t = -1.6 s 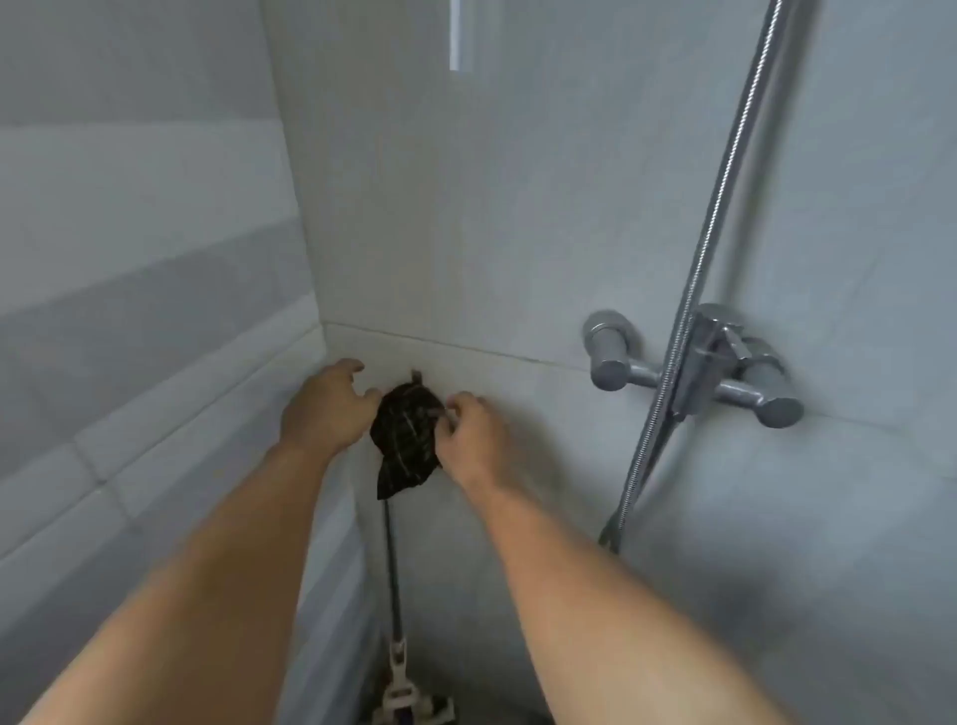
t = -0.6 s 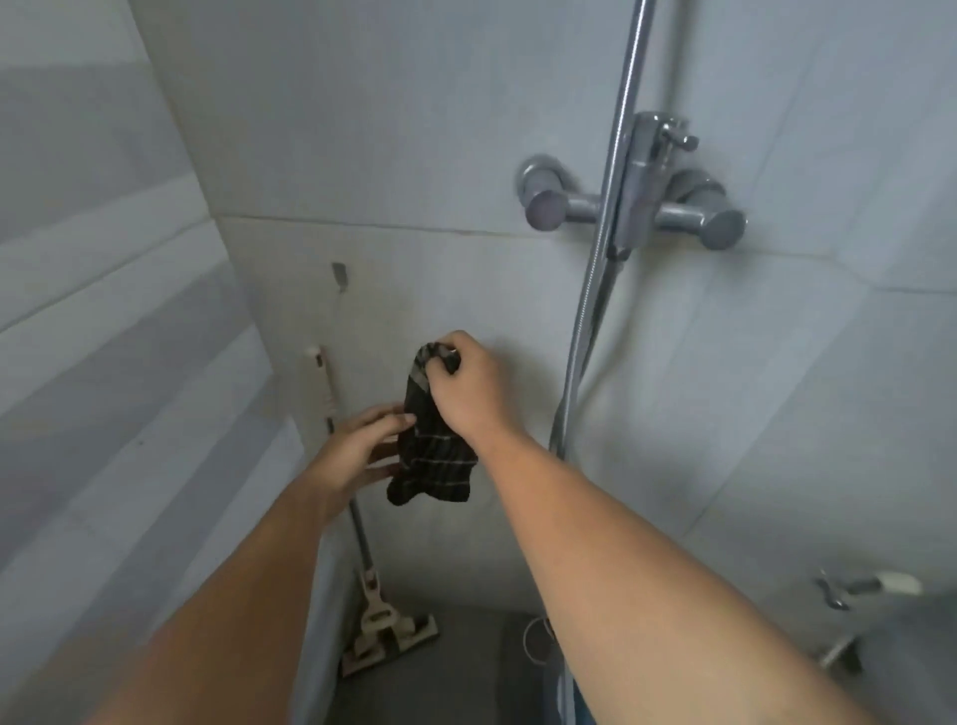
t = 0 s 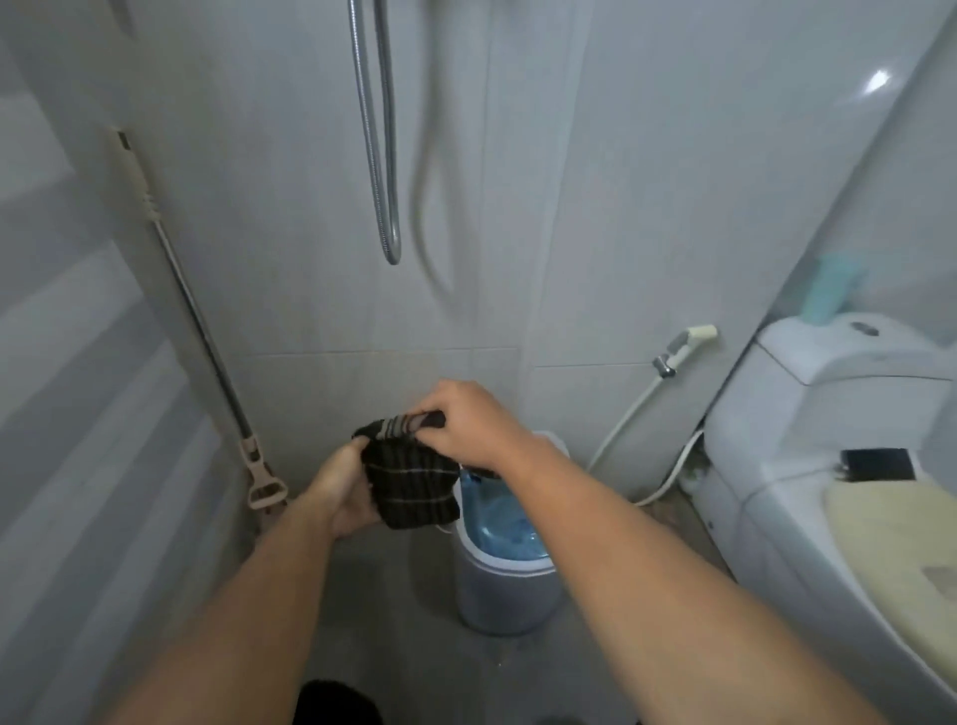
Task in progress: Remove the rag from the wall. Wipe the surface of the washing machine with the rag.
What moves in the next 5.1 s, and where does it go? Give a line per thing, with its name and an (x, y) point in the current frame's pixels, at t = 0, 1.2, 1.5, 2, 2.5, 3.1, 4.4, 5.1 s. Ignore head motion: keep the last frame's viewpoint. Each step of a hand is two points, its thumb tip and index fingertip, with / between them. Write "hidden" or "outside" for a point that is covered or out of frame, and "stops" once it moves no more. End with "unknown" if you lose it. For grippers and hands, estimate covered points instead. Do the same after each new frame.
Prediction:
dark striped rag: (410, 472) (519, 498) (534, 506) (555, 495) (550, 545) (505, 472) (475, 428) (465, 432)
left hand: (372, 435)/(409, 450) (506, 442)/(480, 409) (516, 508)/(511, 472) (522, 454)/(492, 445) (541, 495)/(559, 510) (444, 513)/(447, 519) (451, 513)/(455, 486) (451, 510)/(457, 483)
right hand: (414, 434)/(407, 426) (527, 503)/(523, 481) (536, 499)/(534, 496) (553, 475)/(547, 470) (557, 487)/(530, 492) (505, 444)/(502, 447) (480, 431)/(480, 421) (470, 441)/(471, 429)

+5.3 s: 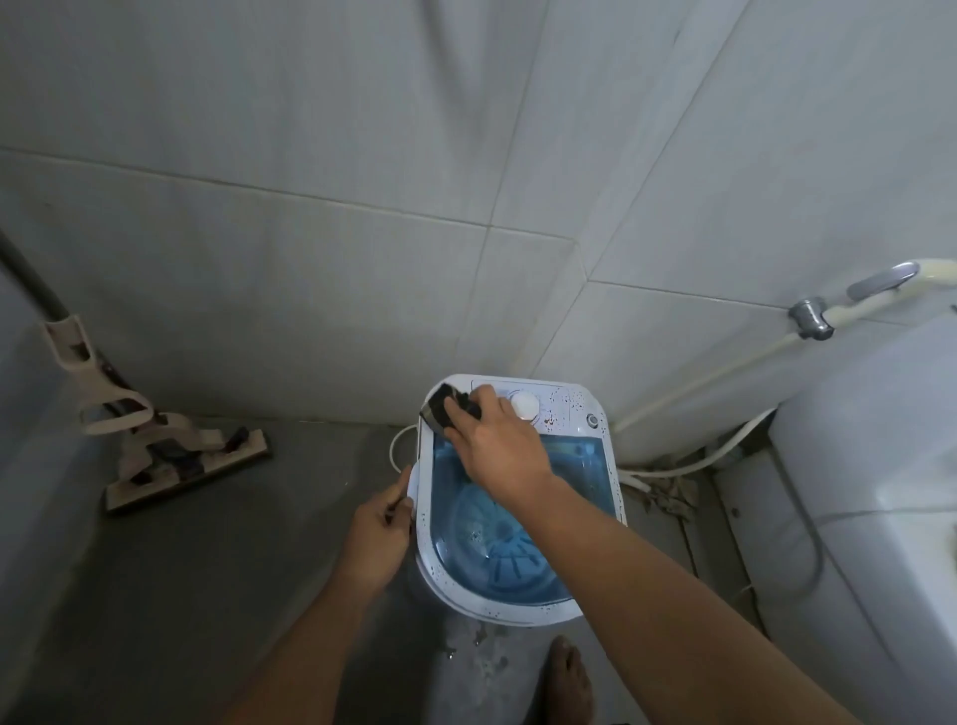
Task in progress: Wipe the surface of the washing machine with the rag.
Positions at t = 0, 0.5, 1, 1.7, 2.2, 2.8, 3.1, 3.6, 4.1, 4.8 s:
dark striped rag: (444, 405) (454, 360) (482, 434) (473, 441) (556, 382) (584, 399) (584, 402) (567, 400) (559, 407) (579, 403)
right hand: (453, 431)/(455, 401) (463, 363)/(471, 359) (482, 451)/(485, 434) (478, 457)/(477, 439) (556, 394)/(558, 380) (589, 402)/(590, 388) (582, 401)/(586, 390) (564, 415)/(565, 398) (571, 432)/(560, 414) (585, 429)/(590, 402)

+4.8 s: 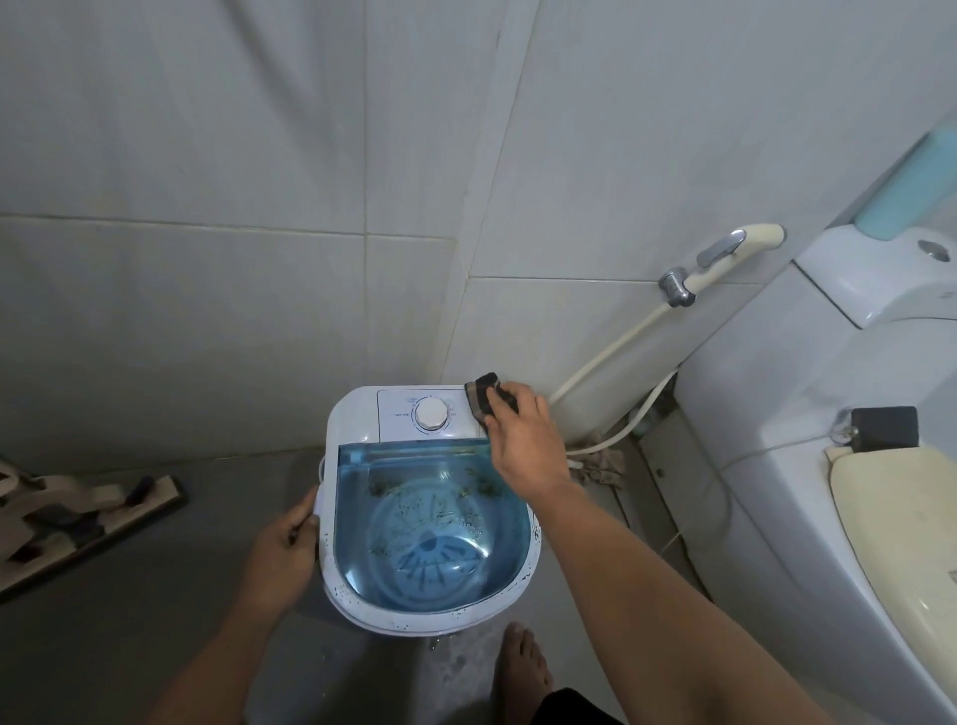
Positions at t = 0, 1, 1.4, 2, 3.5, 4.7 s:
dark striped rag: (483, 395) (458, 421) (466, 408) (462, 409) (524, 454) (538, 515)
right hand: (491, 419)/(495, 392) (463, 445)/(455, 420) (469, 428)/(464, 416) (466, 435)/(459, 418) (523, 462)/(523, 440) (530, 530)/(537, 500)

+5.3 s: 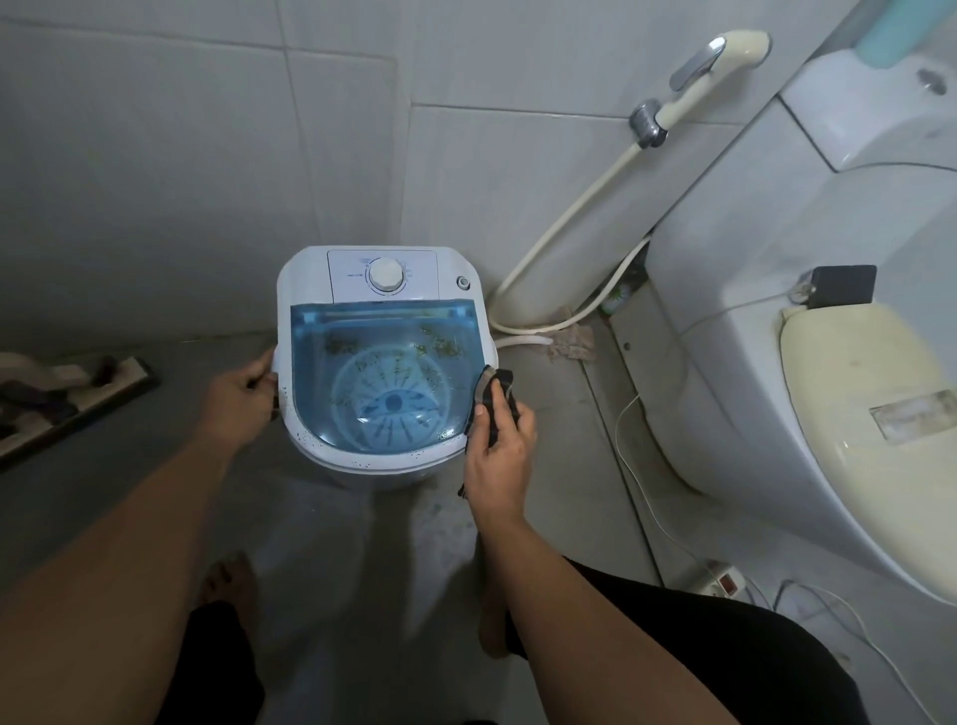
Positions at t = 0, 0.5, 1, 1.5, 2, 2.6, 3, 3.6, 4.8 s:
dark striped rag: (495, 395) (438, 441) (478, 427) (350, 448) (280, 427) (269, 389) (266, 294) (271, 344) (344, 366)
right hand: (479, 410)/(494, 382) (419, 466)/(428, 429) (466, 449)/(478, 415) (350, 484)/(343, 443) (292, 465)/(282, 430) (286, 415)/(267, 391) (285, 309)/(268, 291) (299, 361)/(274, 348) (357, 364)/(342, 335)

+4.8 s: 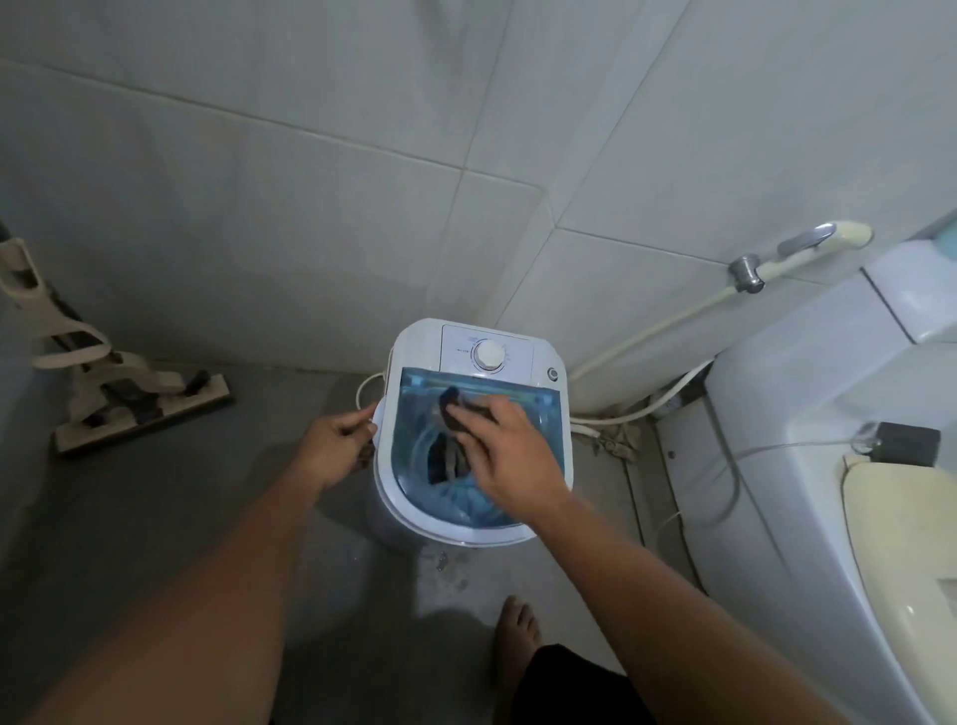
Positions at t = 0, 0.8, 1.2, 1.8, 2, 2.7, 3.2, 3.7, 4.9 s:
dark striped rag: (450, 435) (427, 420) (575, 399) (503, 413) (560, 407) (502, 493) (478, 503) (426, 425) (381, 382)
right hand: (463, 436)/(453, 407) (456, 410)/(454, 386) (574, 408)/(578, 389) (503, 439)/(503, 415) (557, 427)/(562, 407) (502, 525)/(498, 494) (471, 534)/(471, 501) (426, 465)/(423, 430) (399, 419)/(385, 392)

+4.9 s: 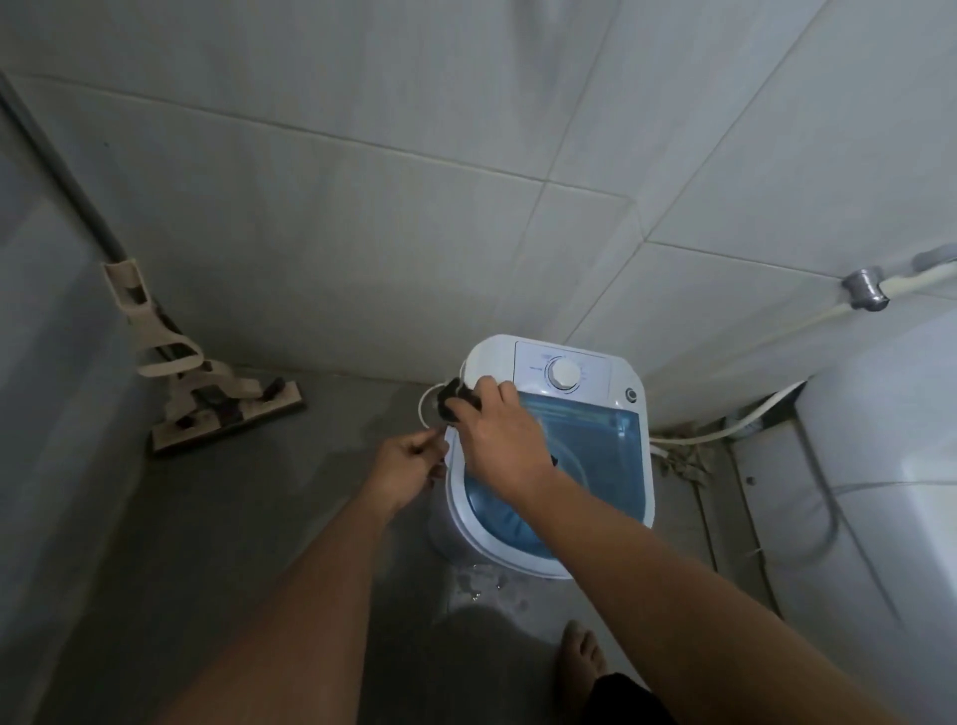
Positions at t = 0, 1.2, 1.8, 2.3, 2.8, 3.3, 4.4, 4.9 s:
dark striped rag: (455, 399) (645, 533) (497, 521) (464, 437) (510, 388) (490, 314) (466, 394) (452, 462)
right hand: (471, 438)/(458, 410) (639, 538)/(644, 511) (495, 552)/(493, 513) (459, 461)/(455, 436) (502, 401)/(504, 385) (491, 329)/(487, 313) (473, 419)/(464, 401) (456, 493)/(444, 463)

